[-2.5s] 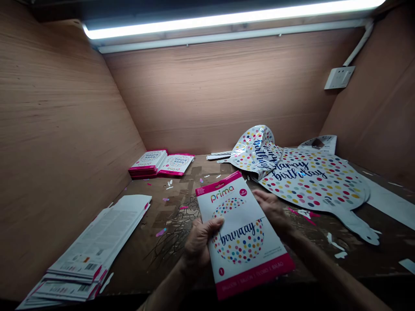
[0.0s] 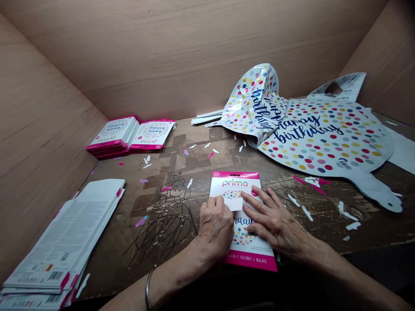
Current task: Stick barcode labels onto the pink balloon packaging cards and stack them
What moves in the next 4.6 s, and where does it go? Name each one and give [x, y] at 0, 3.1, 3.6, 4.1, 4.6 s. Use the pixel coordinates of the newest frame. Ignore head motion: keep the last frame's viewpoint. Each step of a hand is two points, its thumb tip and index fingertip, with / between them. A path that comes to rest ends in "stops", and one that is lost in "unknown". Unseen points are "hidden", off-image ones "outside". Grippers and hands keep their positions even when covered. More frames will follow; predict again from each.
stack of pink balloon packages: [241, 220] [238, 208] [240, 220] [238, 224] [237, 225]
white paper band: [235, 203] [241, 204] [242, 212] [229, 215] [227, 213]
white barcode label: hidden outside [286, 258] [245, 220] [237, 221]
left hand: [227, 214]/[224, 217] [234, 236]/[235, 201] [244, 256]/[235, 206] [246, 259]/[229, 198] [245, 259]/[227, 197]
right hand: [250, 226]/[241, 211] outside [278, 225]/[288, 226] [232, 186]/[234, 181] [239, 205]/[233, 197]

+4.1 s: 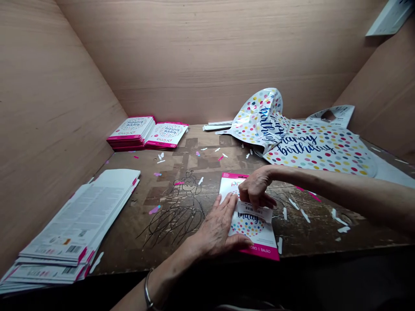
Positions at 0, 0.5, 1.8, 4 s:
left hand: [253, 245]/[239, 194] [252, 245]/[237, 193] [251, 245]/[243, 214] [109, 272]/[110, 248]
right hand: [240, 185]/[242, 182] [246, 202]/[241, 195] [252, 205]/[257, 207] [208, 191]/[208, 189]

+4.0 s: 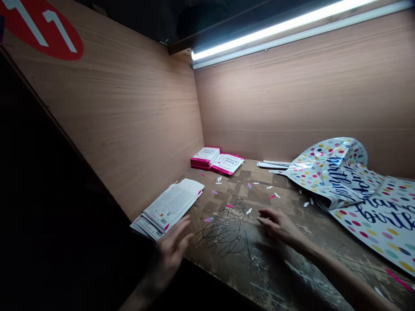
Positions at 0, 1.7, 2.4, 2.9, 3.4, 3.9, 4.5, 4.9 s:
stack of pink balloon packages: [227, 162] [253, 170] [277, 203] [277, 203] [278, 204] [277, 204] [278, 203] [278, 195]
right hand: [258, 218]/[258, 216] [259, 180]/[260, 175] [281, 222]/[282, 213] [280, 223]/[283, 212] [280, 223]/[283, 214] [281, 223]/[283, 214] [281, 223]/[284, 214] [293, 209]/[293, 202]

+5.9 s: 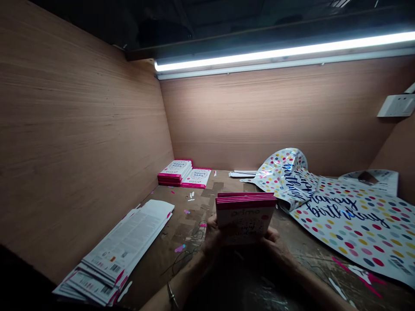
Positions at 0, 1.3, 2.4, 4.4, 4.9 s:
stack of pink balloon packages: [244, 218] [241, 216] [238, 209] [212, 214] [213, 215]
left hand: [239, 226]/[236, 219] [224, 227]/[232, 221] [221, 226]/[231, 220] [205, 211]/[203, 215] unknown
right hand: [254, 233]/[248, 228] [237, 221]/[232, 218] [263, 204]/[260, 194] [242, 173]/[242, 170] [242, 173]/[243, 170]

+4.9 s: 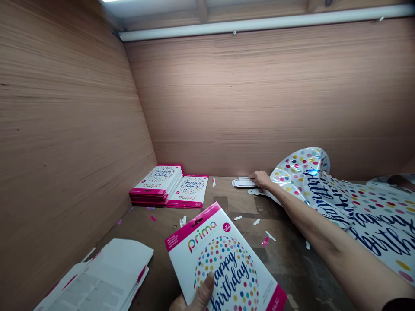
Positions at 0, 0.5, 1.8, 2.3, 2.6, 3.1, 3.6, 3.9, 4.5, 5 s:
stack of pink balloon packages: [222, 273] [226, 278] outside hidden hidden hidden outside hidden outside outside
white paper band: [245, 179] [240, 173] outside outside outside hidden outside hidden outside outside
right hand: [250, 181]/[250, 177] [245, 172]/[243, 175] [338, 280]/[324, 281] unknown

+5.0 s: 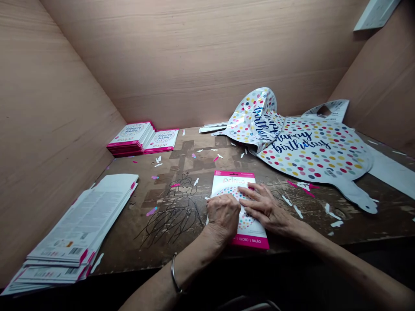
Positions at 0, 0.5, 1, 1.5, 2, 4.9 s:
white paper band: [240, 202] [231, 204] [231, 204] [230, 204] [231, 204] hidden
left hand: [231, 204]/[237, 208] [231, 212]/[230, 213] [230, 244]/[229, 208] [229, 247]/[223, 207] [230, 249]/[226, 206] unknown

